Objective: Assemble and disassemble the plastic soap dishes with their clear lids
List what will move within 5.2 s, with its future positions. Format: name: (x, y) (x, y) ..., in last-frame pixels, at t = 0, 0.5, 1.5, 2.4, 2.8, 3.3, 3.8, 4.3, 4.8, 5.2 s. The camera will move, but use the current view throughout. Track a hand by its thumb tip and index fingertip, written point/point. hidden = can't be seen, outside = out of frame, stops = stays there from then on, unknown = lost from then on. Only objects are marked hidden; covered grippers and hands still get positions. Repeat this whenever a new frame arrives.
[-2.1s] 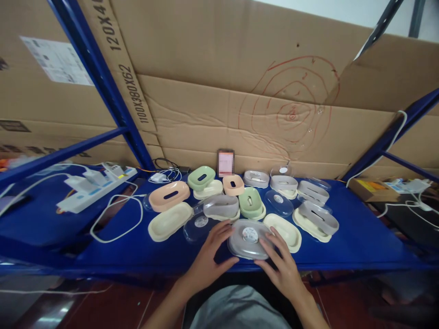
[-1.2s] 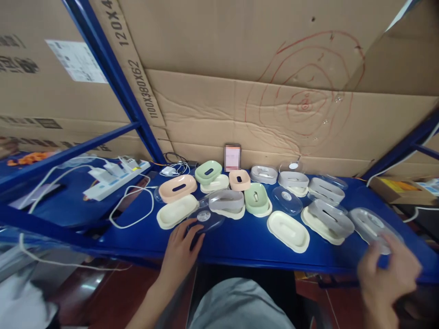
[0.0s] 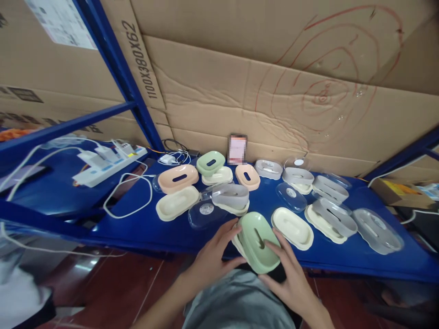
green slotted soap tray: (259, 242) (260, 234) (253, 237) (254, 233) (254, 232) (252, 230) (252, 227) (252, 229) (251, 226) (266, 227)
cream soap dish base: (241, 245) (246, 244) (246, 253) hidden hidden hidden hidden hidden hidden hidden
clear lid: (207, 214) (207, 214) (218, 219) (253, 228) (253, 228) (252, 226) (252, 222) (252, 226) (251, 223) (268, 224)
left hand: (242, 258)/(242, 226) (241, 250)/(242, 226) (206, 232)/(211, 221) (243, 247)/(249, 239) (241, 247)/(248, 239) (239, 243)/(250, 232) (240, 240)/(249, 227) (240, 244)/(252, 234) (240, 243)/(251, 231) (235, 240)/(241, 223)
right hand: (262, 273)/(265, 244) (263, 257)/(267, 247) (263, 258)/(253, 245) (262, 252)/(263, 238) (262, 252)/(262, 241) (263, 249)/(262, 229) (264, 242)/(260, 221) (265, 248)/(264, 228) (263, 244)/(260, 222) (274, 247)/(281, 222)

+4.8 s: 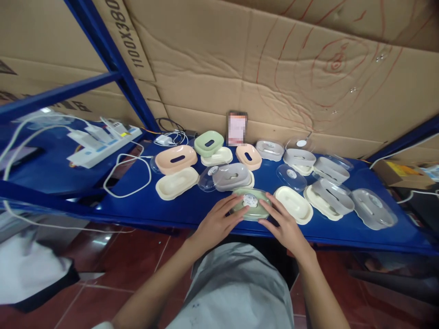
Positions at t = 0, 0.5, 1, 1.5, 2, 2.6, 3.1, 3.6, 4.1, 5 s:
green slotted soap tray: (250, 204) (265, 204) (337, 207) (401, 210) stops
clear lid: (250, 201) (267, 201) (338, 204) (401, 207) stops
gray slotted soap tray: (232, 176) (232, 176) (232, 176) (232, 176) (232, 176) (226, 180) (242, 200) (244, 205) (247, 204) (251, 207)
cream soap dish base: (249, 183) (249, 183) (249, 183) (249, 183) (244, 182) (242, 211) (241, 216) (242, 219) hidden hidden
clear lid: (211, 175) (211, 175) (211, 175) (211, 175) (211, 175) (211, 175) (211, 175) (219, 177) (249, 199) (252, 203)
left hand: (240, 219)/(250, 209) (234, 217)/(240, 201) (226, 207)/(232, 197) (220, 186)/(223, 173) (231, 201)/(235, 198) (233, 224)/(231, 220) (231, 217)/(235, 205) (222, 201)/(226, 188) (227, 212)/(238, 201) (235, 223)/(237, 196)
right hand: (262, 221)/(259, 201) (272, 223)/(280, 200) unknown

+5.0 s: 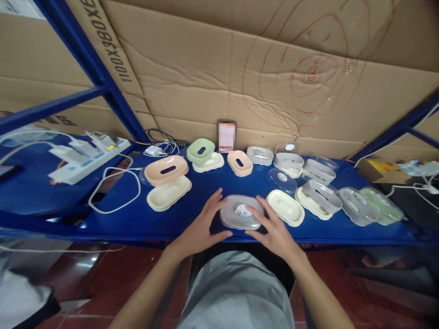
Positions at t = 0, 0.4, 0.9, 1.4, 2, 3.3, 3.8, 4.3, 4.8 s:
gray slotted soap tray: (242, 213) (396, 190) (350, 171) (348, 175) stops
clear lid: (242, 209) (397, 186) (350, 167) (348, 172) stops
cream soap dish base: (285, 207) (285, 207) (285, 207) (275, 204) (240, 217) (237, 229) hidden hidden hidden
gray slotted soap tray: (322, 196) (322, 196) (322, 196) (322, 196) (315, 196) (242, 212) (236, 210) stops
clear lid: (283, 181) (283, 181) (283, 181) (283, 181) (283, 181) (283, 181) (277, 178) (239, 204) (235, 208)
left hand: (228, 230)/(229, 203) (227, 224)/(230, 201) (226, 222)/(232, 209) (228, 224)/(235, 211) (228, 227)/(235, 214) (229, 227)/(235, 212) (227, 223)/(231, 212) (227, 223)/(221, 194) (227, 224)/(226, 198)
right hand: (251, 230)/(249, 207) (381, 196)/(417, 188) (346, 162)/(359, 173) (278, 221)/(275, 213) (315, 204)/(316, 197) (245, 233)/(238, 222) (272, 194)/(277, 179) (258, 217)/(251, 202) (246, 229)/(238, 213)

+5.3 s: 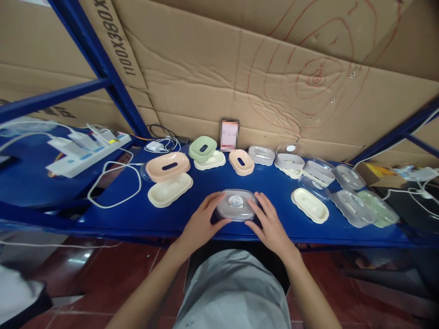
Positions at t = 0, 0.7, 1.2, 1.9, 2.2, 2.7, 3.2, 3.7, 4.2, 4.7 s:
gray slotted soap tray: (237, 207) (214, 179) stops
clear lid: (236, 202) (214, 175) stops
cream soap dish base: (310, 205) (257, 200) (243, 207) (241, 215) (242, 210) (240, 205) (238, 204) (239, 204) (239, 205) (263, 187)
cream soap dish base: (291, 172) (291, 172) (273, 182) (246, 203) (253, 197) (268, 189) (260, 186) (260, 186) (265, 195) hidden
gray slotted soap tray: (289, 162) (289, 162) (289, 162) (289, 162) (289, 162) (289, 162) (283, 172) (269, 184) (273, 188) (281, 209)
left hand: (227, 218)/(223, 195) (245, 226)/(253, 212) (230, 222)/(236, 214) (232, 220)/(239, 205) (232, 221)/(239, 204) (229, 217)/(230, 213) (228, 216)/(229, 214) (228, 216)/(229, 214) (229, 217)/(229, 214) (260, 216)/(268, 203)
right hand: (251, 222)/(249, 201) (287, 199)/(282, 187) (276, 193)/(273, 189) (253, 224)/(245, 215) (263, 216)/(257, 207) (277, 204)/(273, 200) (286, 182)/(284, 177) (276, 202)/(270, 193) (274, 202)/(269, 194) (280, 230)/(272, 217)

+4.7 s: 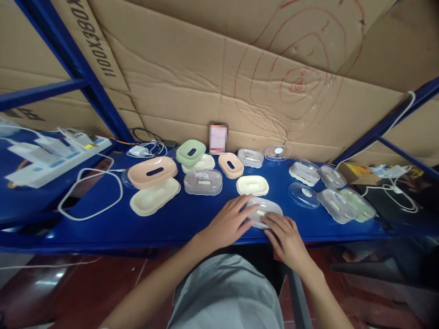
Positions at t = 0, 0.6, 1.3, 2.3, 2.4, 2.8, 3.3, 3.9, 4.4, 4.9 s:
cream soap dish base: (252, 186) (252, 186) (252, 186) (252, 186) (252, 186) (252, 186) (252, 186) (276, 201) (270, 211) (231, 220)
gray slotted soap tray: (263, 212) (225, 212) (227, 211) (230, 217) (229, 219) (229, 218) (231, 216) (242, 196) (237, 191) (237, 191)
clear lid: (277, 153) (277, 153) (277, 153) (245, 202) (233, 210) (231, 213) (232, 212) (243, 192) (239, 188) (239, 188)
peach slotted soap tray: (230, 165) (235, 165) (240, 175) stops
left hand: (250, 218)/(257, 205) (220, 228)/(225, 221) (221, 227)/(225, 222) (220, 230)/(222, 208) (221, 231)/(221, 205) (221, 231)/(223, 205) (220, 228)/(222, 205) (237, 210)/(231, 194) (254, 235)/(259, 226) (217, 236)/(222, 236)
right hand: (270, 231)/(262, 218) (238, 178)/(236, 173) (277, 162)/(281, 146) (257, 212)/(252, 200) (245, 224)/(236, 214) (242, 233)/(229, 230) (244, 224)/(234, 208) (274, 215)/(273, 208) (286, 217)/(282, 207) (273, 196)/(268, 184)

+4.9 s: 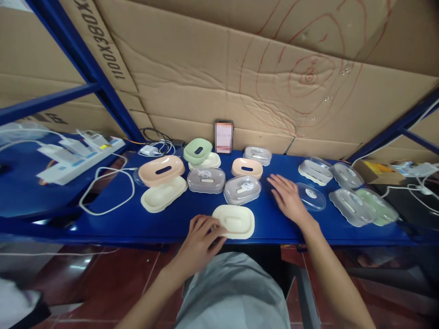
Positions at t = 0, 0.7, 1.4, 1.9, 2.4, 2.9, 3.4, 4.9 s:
cream soap dish base: (233, 221) (221, 222) (234, 235) (235, 237) hidden hidden hidden hidden
peach slotted soap tray: (247, 168) (245, 219) (231, 218) (233, 220) (229, 219) (229, 219) (258, 201) (281, 190)
clear lid: (310, 196) (310, 196) (310, 196) (281, 208) (229, 215) (230, 215) (260, 197) (282, 186)
peach slotted soap tray: (162, 170) (162, 170) (162, 170) (162, 170) (162, 170) (162, 170) (162, 170) (237, 209)
cream soap dish base: (164, 195) (164, 195) (164, 195) (164, 195) (164, 195) (164, 195) (163, 192) (237, 225)
left hand: (222, 234)/(226, 234) (222, 235)/(224, 215) (219, 233)/(224, 225) (219, 233)/(225, 223) (219, 233)/(221, 211) (218, 233)/(221, 211) (175, 213)/(170, 200) (223, 226)/(230, 223)
right hand: (280, 194)/(274, 182) (264, 240)/(256, 229) (258, 231)/(253, 217) (284, 224)/(284, 211) (241, 236)/(231, 222) (238, 237)/(230, 221) (262, 215)/(259, 200) (250, 227)/(244, 212)

